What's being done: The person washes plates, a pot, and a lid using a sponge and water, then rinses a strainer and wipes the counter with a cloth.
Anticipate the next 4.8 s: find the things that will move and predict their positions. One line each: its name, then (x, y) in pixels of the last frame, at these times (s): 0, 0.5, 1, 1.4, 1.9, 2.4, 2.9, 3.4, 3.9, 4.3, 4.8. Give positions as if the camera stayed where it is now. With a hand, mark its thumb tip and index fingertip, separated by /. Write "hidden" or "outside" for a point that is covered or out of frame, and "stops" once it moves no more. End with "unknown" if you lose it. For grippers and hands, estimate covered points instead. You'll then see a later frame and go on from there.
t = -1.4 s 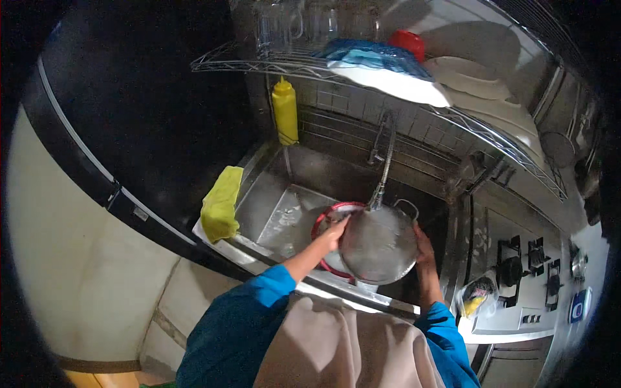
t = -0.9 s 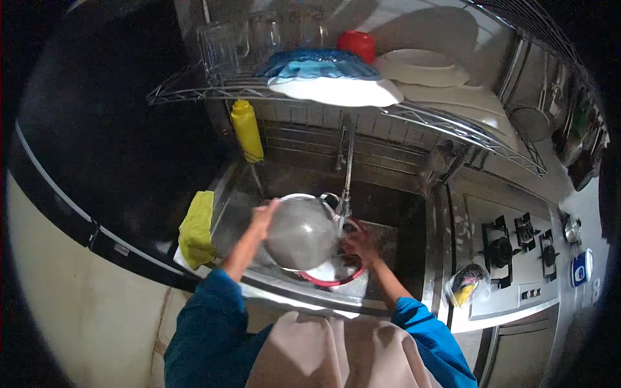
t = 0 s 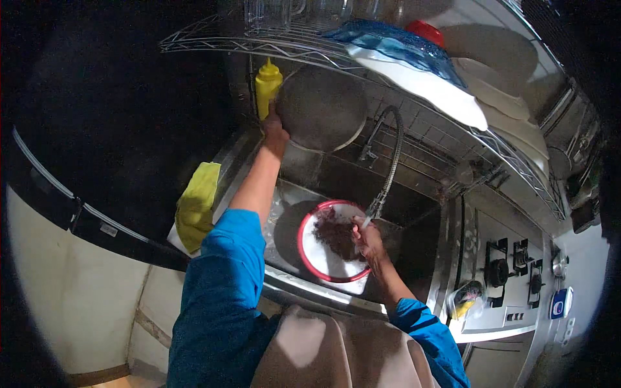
yellow-green cloth: (197, 207) (197, 207) (251, 240) (377, 217) (333, 209) (342, 222) (357, 223) (355, 221) (355, 216) (333, 232) (354, 232)
left hand: (266, 99)/(276, 104) (259, 157)/(253, 145) (275, 266)/(273, 254) (382, 198)/(385, 203) (325, 202)/(329, 197) (339, 223)/(332, 223) (345, 212)/(357, 215) (355, 214)/(363, 214) (342, 202)/(350, 205) (335, 211)/(346, 214) (357, 230)/(361, 230)
right hand: (357, 218)/(352, 220) (358, 215)/(354, 216) (354, 208)/(350, 208) (370, 220)/(374, 211) (351, 190)/(342, 188) (324, 218)/(330, 215) (336, 221)/(340, 224) (364, 219)/(371, 221) (353, 225)/(358, 215) (337, 237)/(337, 230) (358, 224)/(353, 220)

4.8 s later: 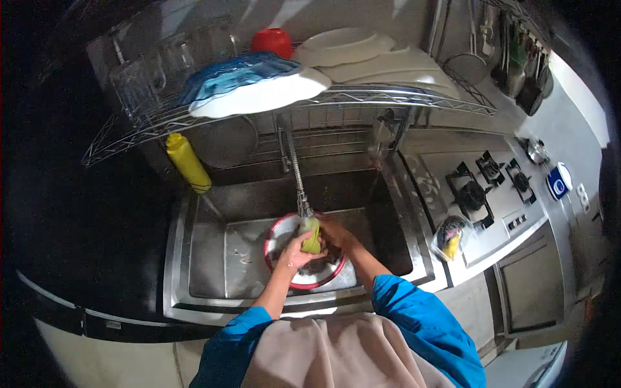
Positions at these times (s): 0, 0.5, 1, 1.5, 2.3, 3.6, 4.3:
yellow-green cloth: (310, 236) (306, 243) (311, 242) (232, 258) (209, 295) (395, 335) outside
left hand: (311, 233)/(317, 231) (307, 239)/(313, 244) (308, 240)/(309, 243) (241, 267)/(235, 261) (219, 289)/(210, 282) (402, 342)/(407, 334) outside
right hand: (311, 228)/(306, 227) (297, 227)/(290, 225) (302, 221)/(305, 224) (315, 180)/(319, 180) (282, 162)/(283, 160) outside outside

